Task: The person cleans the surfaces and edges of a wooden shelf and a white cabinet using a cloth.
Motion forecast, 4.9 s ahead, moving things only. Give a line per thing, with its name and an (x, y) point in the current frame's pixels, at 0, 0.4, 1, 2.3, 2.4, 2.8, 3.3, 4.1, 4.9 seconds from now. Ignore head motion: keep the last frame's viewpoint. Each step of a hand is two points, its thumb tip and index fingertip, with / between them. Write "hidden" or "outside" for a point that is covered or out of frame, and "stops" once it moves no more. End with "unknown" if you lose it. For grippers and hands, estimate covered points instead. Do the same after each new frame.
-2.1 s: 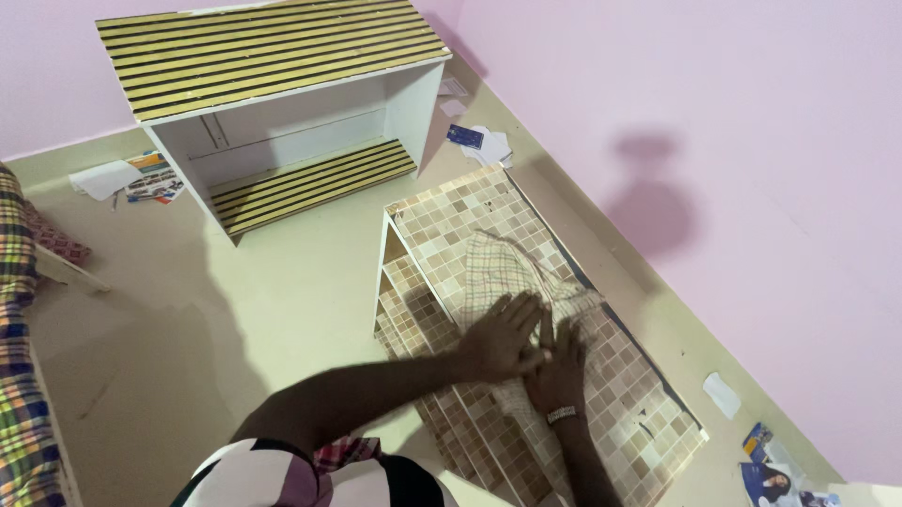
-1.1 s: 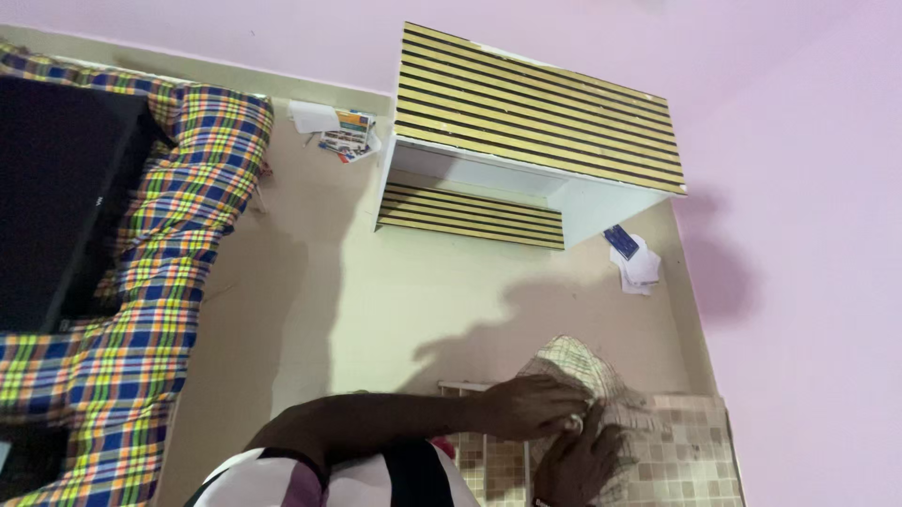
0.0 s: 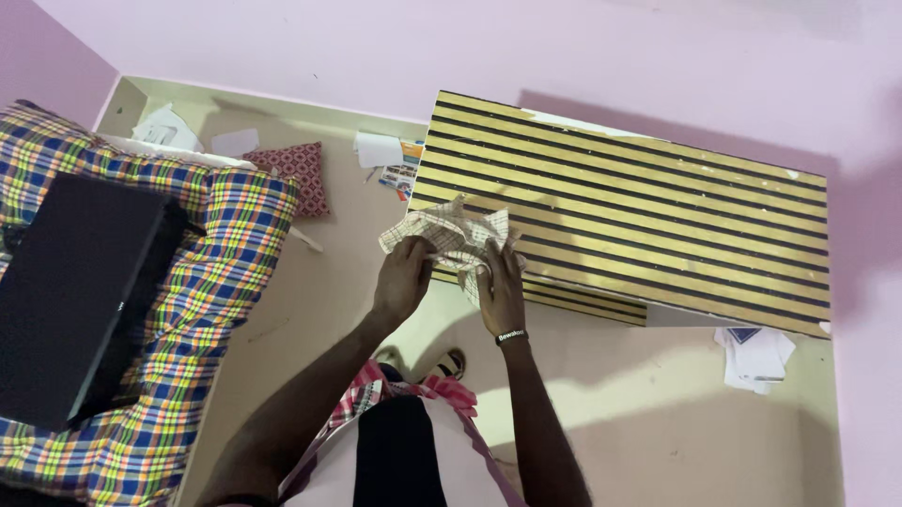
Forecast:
beige checkered cloth: (455, 242) (471, 220) (474, 182) (531, 156) (557, 161) (694, 191) (786, 210) (775, 295) (554, 207)
left hand: (428, 263)/(430, 250) (468, 245)/(466, 217) (475, 165)/(474, 140) (531, 141)/(519, 119) (559, 145)/(548, 122) (697, 181)/(698, 149) (777, 223)/(789, 194) (736, 323)/(761, 296) (543, 251)/(540, 222)
right hand: (482, 268)/(491, 243) (481, 258)/(495, 230) (480, 175)/(491, 153) (540, 150)/(548, 125) (566, 156)/(577, 129) (714, 178)/(740, 160) (805, 197)/(831, 179) (778, 301)/(807, 292) (555, 210)/(564, 183)

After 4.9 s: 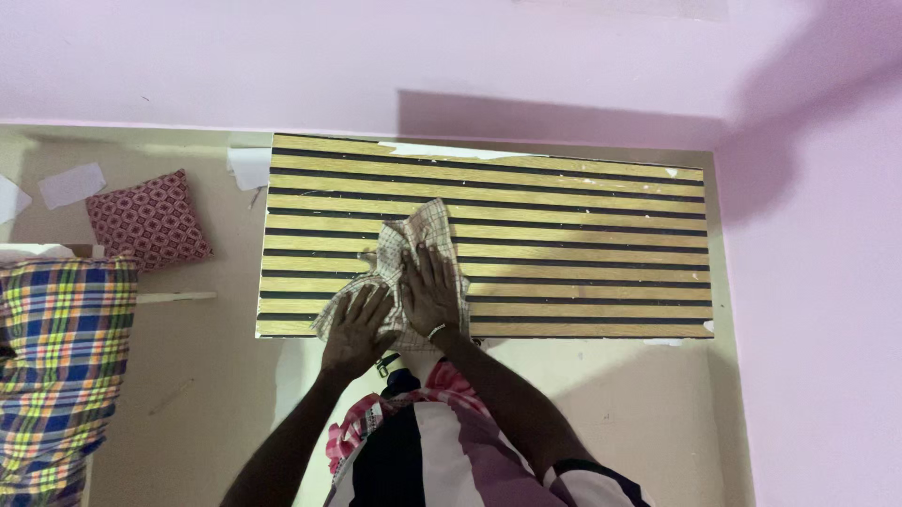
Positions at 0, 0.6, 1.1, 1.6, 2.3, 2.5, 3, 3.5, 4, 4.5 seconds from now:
beige checkered cloth: (402, 279) (444, 263) (590, 252) (576, 247) (339, 224) (313, 236) (337, 352) (450, 331) (449, 327) (322, 336)
left hand: (397, 335)/(389, 297) (440, 301)/(426, 259) (574, 289)/(570, 243) (563, 294)/(565, 251) (348, 255)/(323, 231) (327, 264)/(298, 242) (364, 377)/(324, 375) (471, 363)/(439, 343) (454, 364)/(434, 334) (341, 369)/(310, 348)
right hand: (402, 284)/(409, 248) (448, 269)/(453, 237) (600, 247)/(615, 220) (582, 237)/(597, 211) (333, 203)/(322, 169) (306, 214)/(292, 180) (338, 353)/(305, 334) (454, 336)/(430, 311) (450, 332)/(435, 305) (333, 339)/(305, 313)

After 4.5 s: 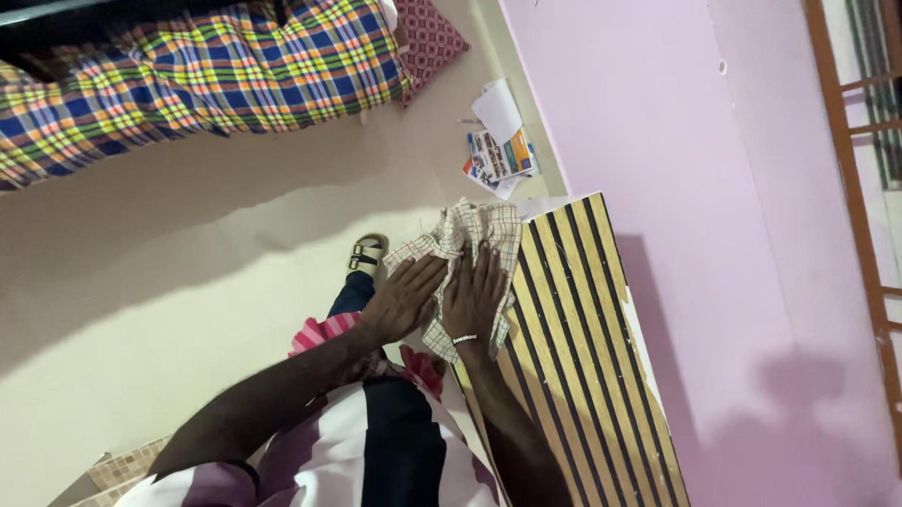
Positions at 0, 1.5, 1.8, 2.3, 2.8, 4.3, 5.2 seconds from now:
beige checkered cloth: (457, 275) (553, 252) (550, 302) (407, 311) (433, 318) (409, 313) (434, 323)
left hand: (432, 303)/(443, 268) (523, 266)/(532, 244) (533, 317)/(544, 294) (385, 323)/(392, 303) (421, 332)/(432, 313) (391, 350)/(395, 327) (424, 339)/(419, 321)
right hand: (454, 283)/(472, 251) (565, 236)/(589, 214) (557, 287)/(576, 291) (390, 313)/(404, 295) (419, 315)/(424, 301) (399, 320)/(404, 306) (434, 328)/(442, 316)

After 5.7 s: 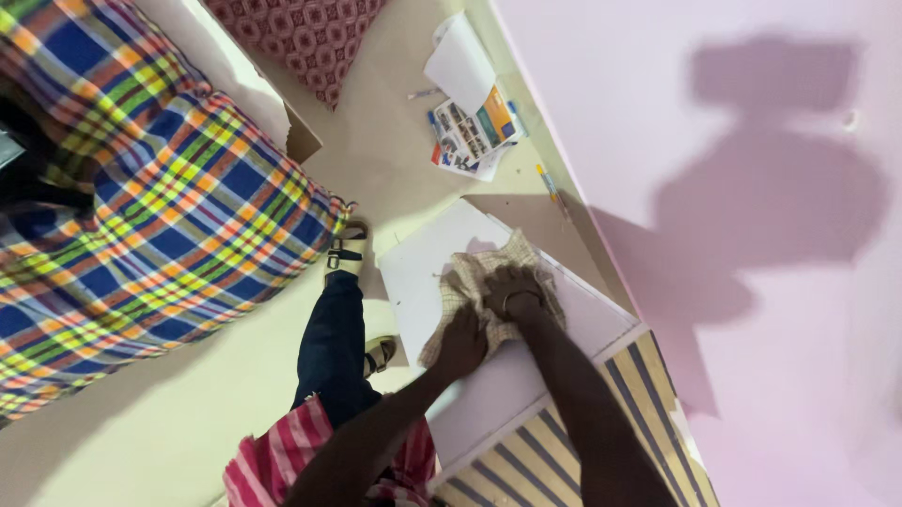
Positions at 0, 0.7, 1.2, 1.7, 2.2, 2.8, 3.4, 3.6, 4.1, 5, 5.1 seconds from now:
beige checkered cloth: (490, 296) (483, 317) (608, 435) (596, 468) (608, 453) (665, 492) (683, 506) outside outside (730, 481) (729, 470)
left hand: (486, 332)/(484, 311) (451, 343)/(451, 305) (574, 460)/(613, 441) (555, 486)/(589, 471) (566, 485)/(606, 466) (623, 504)/(655, 485) outside/(678, 503) outside outside (738, 488)/(750, 476) (741, 481)/(751, 468)
right hand: (486, 302)/(488, 279) (476, 336)/(482, 298) (584, 457)/(611, 445) (562, 475)/(594, 482) (571, 470)/(600, 461) outside outside outside outside (717, 483)/(723, 476) (716, 471)/(717, 461)

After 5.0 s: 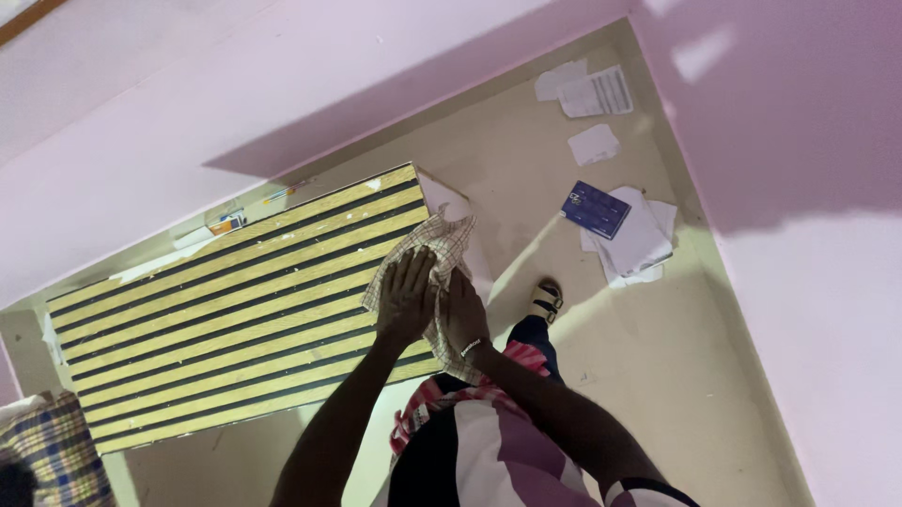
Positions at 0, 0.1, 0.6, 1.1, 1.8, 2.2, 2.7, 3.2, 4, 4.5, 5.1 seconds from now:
beige checkered cloth: (430, 286) (430, 271) (430, 184) (430, 227) (390, 377) (376, 398) (371, 338) (375, 337) (371, 297) (417, 376) (399, 315)
left hand: (433, 286)/(431, 255) (433, 271)/(430, 241) (439, 177)/(433, 147) (448, 236)/(441, 205) (405, 401)/(390, 371) (394, 429)/(385, 394) (374, 352)/(371, 325) (371, 334)/(366, 302) (366, 309)/(364, 285) (414, 377)/(414, 360) (394, 317)/(391, 300)
right hand: (440, 295)/(454, 266) (440, 279)/(453, 253) (450, 189)/(453, 170) (460, 249)/(466, 234) (407, 404)/(399, 381) (394, 421)/(389, 392) (378, 351)/(381, 325) (383, 353)/(389, 332) (368, 330)/(370, 310) (412, 399)/(415, 379) (410, 353)/(412, 336)

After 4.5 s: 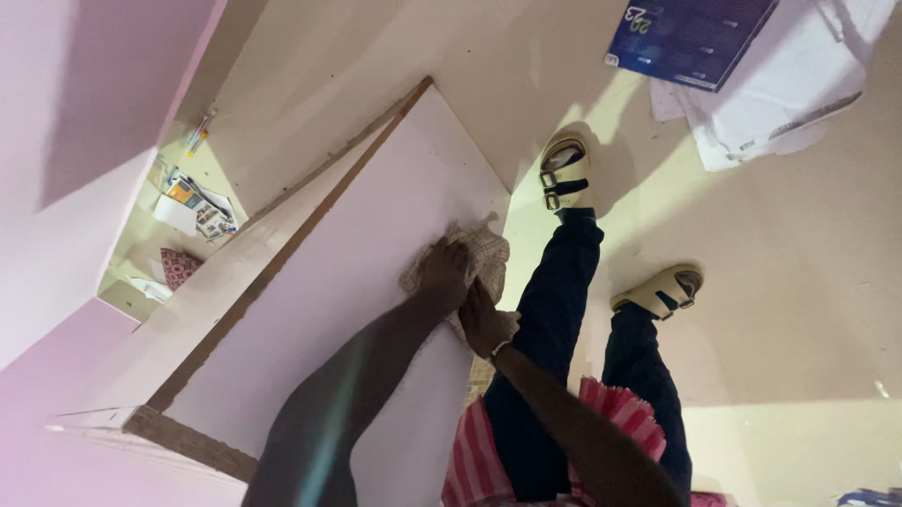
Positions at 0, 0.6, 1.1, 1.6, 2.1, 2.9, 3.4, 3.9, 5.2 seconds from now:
beige checkered cloth: (465, 275) (431, 194) (456, 224) (394, 200) (348, 201) (322, 379) (283, 386) (248, 386) (253, 381)
left hand: (461, 278)/(460, 254) (424, 198)/(419, 174) (448, 212)/(449, 190) (386, 208)/(388, 178) (382, 241)/(352, 188) (345, 402)/(301, 377) (275, 397)/(248, 380) (232, 398)/(220, 408) (250, 418)/(269, 429)
right hand: (460, 306)/(463, 280) (450, 246)/(453, 222) (463, 274)/(464, 242) (416, 261)/(414, 221) (407, 274)/(391, 235) (410, 413)/(379, 387) (367, 424)/(316, 398) (305, 389)/(267, 379) (302, 379)/(268, 375)

